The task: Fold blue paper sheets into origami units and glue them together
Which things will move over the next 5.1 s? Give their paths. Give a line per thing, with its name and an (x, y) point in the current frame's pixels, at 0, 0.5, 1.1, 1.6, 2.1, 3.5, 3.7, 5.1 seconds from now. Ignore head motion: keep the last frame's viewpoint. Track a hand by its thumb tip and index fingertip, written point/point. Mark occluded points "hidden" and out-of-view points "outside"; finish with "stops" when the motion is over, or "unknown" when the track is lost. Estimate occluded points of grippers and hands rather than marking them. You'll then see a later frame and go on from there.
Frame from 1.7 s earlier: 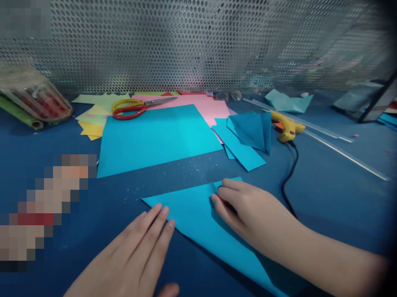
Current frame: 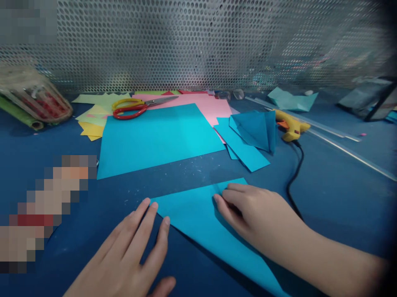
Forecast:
folded blue paper sheet: (216, 224) (216, 225) (217, 226) (217, 227) (219, 228) (229, 247) (229, 247) (196, 202)
left hand: (165, 268)/(171, 223) (168, 267)/(170, 225) (165, 265)/(171, 224) (160, 259)/(179, 224) (169, 266)/(183, 224) outside/(193, 243) outside/(209, 263) (155, 257)/(174, 231)
right hand: (216, 194)/(231, 215) (216, 192)/(230, 214) (216, 192)/(230, 214) (216, 196)/(237, 217) (218, 196)/(239, 217) (191, 234)/(166, 228) (197, 234)/(169, 232) unknown

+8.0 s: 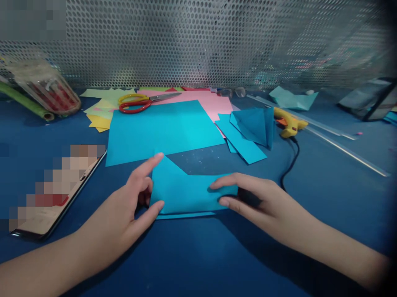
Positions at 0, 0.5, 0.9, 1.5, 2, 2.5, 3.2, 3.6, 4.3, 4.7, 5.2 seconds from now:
folded blue paper sheet: (187, 191) (184, 183) (183, 182) stops
left hand: (157, 196)/(163, 160) (155, 197)/(174, 193) (158, 193)/(173, 189) (155, 211)/(171, 211) (151, 218)/(159, 238) (177, 249)/(191, 227) (172, 236)/(193, 203) (172, 238)/(193, 202) (174, 232)/(197, 199) (171, 235)/(197, 200) (172, 236)/(197, 202)
right hand: (219, 196)/(210, 192) (222, 189)/(211, 193) (223, 187)/(206, 192) (222, 186)/(206, 191) (222, 187)/(206, 192) (218, 190)/(203, 191) (224, 182)/(210, 194) (217, 189)/(205, 181) (222, 193)/(202, 196) (222, 183)/(208, 187) (221, 193)/(212, 201)

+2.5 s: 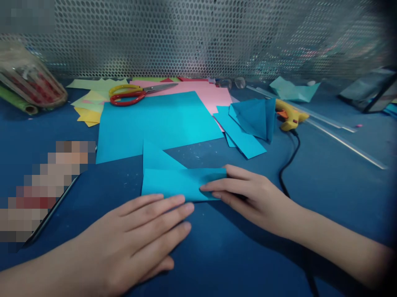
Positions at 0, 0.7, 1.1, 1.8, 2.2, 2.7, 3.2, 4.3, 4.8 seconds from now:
left hand: (171, 253)/(187, 229) (166, 237)/(189, 202) (167, 239)/(189, 201) (168, 233)/(193, 198) (166, 236)/(193, 199) (167, 236)/(193, 201) (168, 234)/(192, 199) (153, 207)/(157, 206) (149, 202)/(168, 186)
right hand: (216, 188)/(200, 189) (222, 179)/(207, 191) (215, 186)/(202, 178) (220, 192)/(199, 194) (221, 180)/(205, 185) (219, 190)/(209, 199) (224, 193)/(207, 200) (215, 216)/(192, 196) (215, 216)/(189, 201)

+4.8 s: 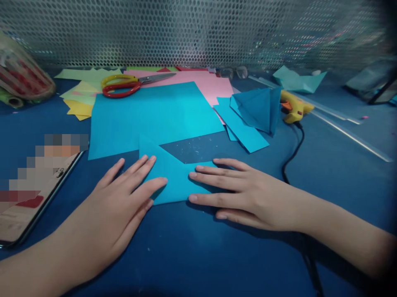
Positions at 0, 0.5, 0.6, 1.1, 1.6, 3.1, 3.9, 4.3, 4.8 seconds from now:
left hand: (145, 201)/(165, 184) (132, 222)/(170, 205) (133, 223)/(171, 205) (136, 231)/(177, 214) (138, 226)/(175, 209) unknown
right hand: (215, 215)/(187, 199) (213, 213)/(187, 198) (212, 212)/(187, 199) (212, 214)/(187, 199) (204, 215)/(183, 202) (206, 218)/(189, 204) (227, 229)/(210, 202) (239, 211)/(232, 203) (215, 222)/(199, 200)

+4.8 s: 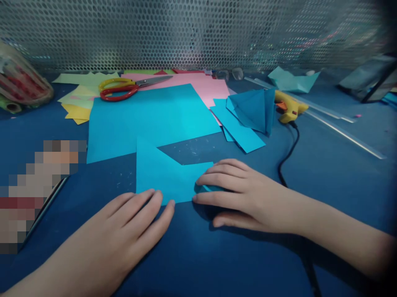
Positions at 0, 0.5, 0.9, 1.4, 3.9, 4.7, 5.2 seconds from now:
folded blue paper sheet: (172, 178) (171, 179) (172, 179) (172, 181) (205, 245) stops
left hand: (140, 226)/(175, 212) (143, 232)/(169, 222) (131, 230)/(170, 218) (104, 251)/(144, 232) (136, 245)/(183, 236) (168, 254)/(190, 225) (169, 254)/(190, 223)
right hand: (212, 222)/(197, 201) (206, 251)/(183, 203) (201, 263)/(181, 203) (234, 245)/(208, 205) (213, 208)/(192, 198) (214, 199)/(188, 185) (209, 189)/(191, 184)

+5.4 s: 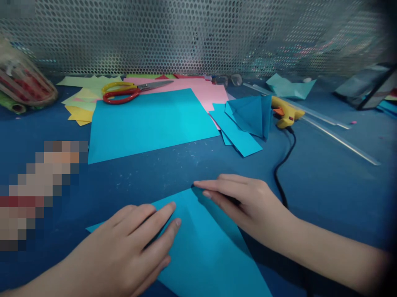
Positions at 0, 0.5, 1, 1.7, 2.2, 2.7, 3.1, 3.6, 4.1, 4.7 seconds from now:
folded blue paper sheet: (195, 245) (188, 246) (191, 242) (187, 240) (187, 239) (188, 225) (188, 218) (185, 222) (185, 224) (185, 225)
left hand: (167, 246)/(183, 228) (165, 227)/(182, 200) (158, 230)/(184, 197) (162, 231)/(181, 205) (161, 230)/(183, 207) (151, 212)/(182, 199) (150, 206)/(183, 189) (153, 201)/(181, 189) (151, 206)/(187, 189) (146, 208)/(184, 188)
right hand: (207, 188)/(190, 188) (204, 199)/(186, 202) (211, 198)/(190, 195) (211, 200)/(189, 195) (212, 198)/(189, 195) (210, 177)/(190, 178) (213, 174)/(191, 174) (212, 177)/(192, 181) (212, 180)/(193, 184) (212, 179)/(192, 185)

